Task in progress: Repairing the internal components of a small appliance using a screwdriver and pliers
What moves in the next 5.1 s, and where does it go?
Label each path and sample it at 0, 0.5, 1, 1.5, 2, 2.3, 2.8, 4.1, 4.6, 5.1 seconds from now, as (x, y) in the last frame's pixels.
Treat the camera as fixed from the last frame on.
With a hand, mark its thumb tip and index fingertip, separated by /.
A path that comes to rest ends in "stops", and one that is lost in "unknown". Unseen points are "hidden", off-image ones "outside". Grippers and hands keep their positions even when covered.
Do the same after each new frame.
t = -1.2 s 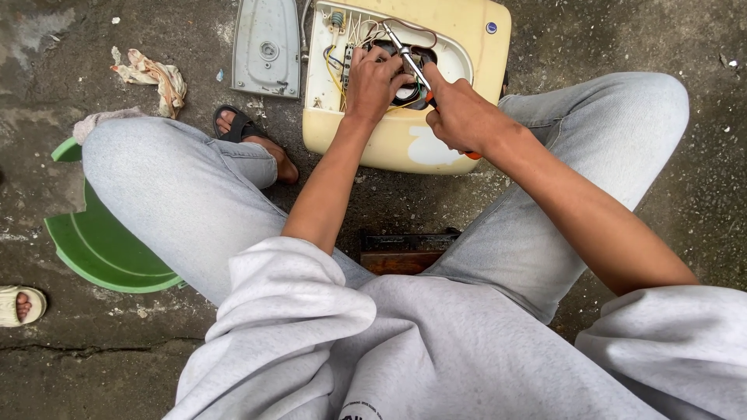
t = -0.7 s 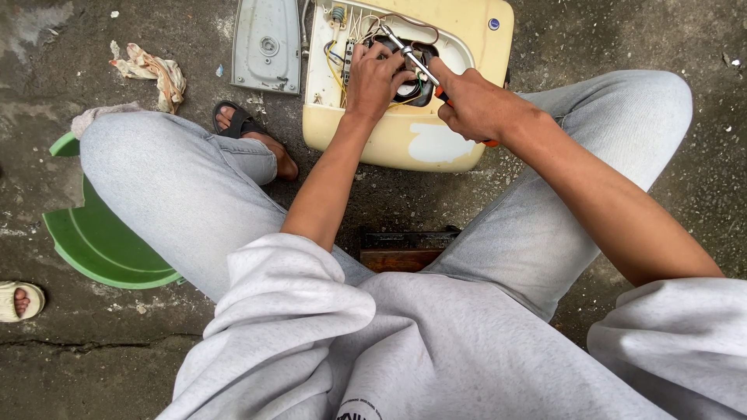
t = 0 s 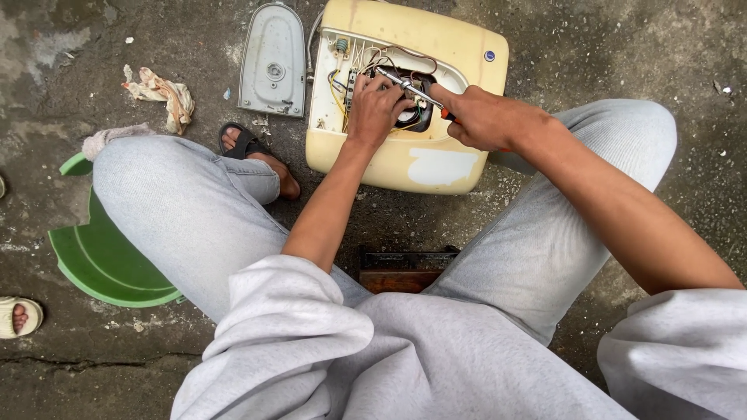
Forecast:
screwdriver with orange and dark blue handle: (444, 110) (444, 106) (442, 110) (420, 126) (392, 124) (393, 125) (394, 128) (419, 129) (423, 129) (429, 132)
left hand: (411, 101)/(403, 95) (411, 102)/(403, 97) (410, 92)/(402, 92) (402, 89)/(397, 83) (409, 86)/(413, 79) (404, 90)/(411, 85) (407, 94)/(413, 85) (403, 94)/(397, 86) (405, 94)/(401, 87) (409, 96)/(399, 87)
right hand: (456, 126)/(444, 107) (456, 124)/(447, 104) (454, 129)/(444, 105) (411, 142)/(414, 128) (374, 136)/(382, 124) (374, 134)/(383, 124) (375, 138)/(383, 126) (418, 150)/(422, 126) (421, 150)/(423, 124) (428, 150)/(428, 123)

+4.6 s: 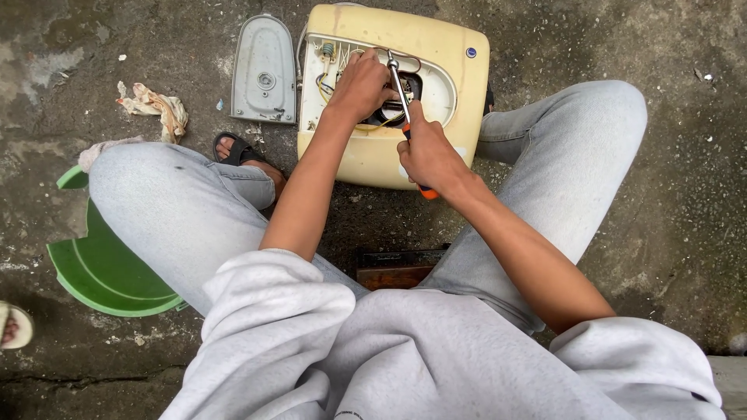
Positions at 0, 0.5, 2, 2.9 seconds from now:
screwdriver with orange and dark blue handle: (407, 125) (414, 127) (433, 113) (442, 98)
right hand: (407, 145)/(407, 121) (414, 145)/(412, 119) (442, 133)/(434, 113) (456, 119)/(446, 103)

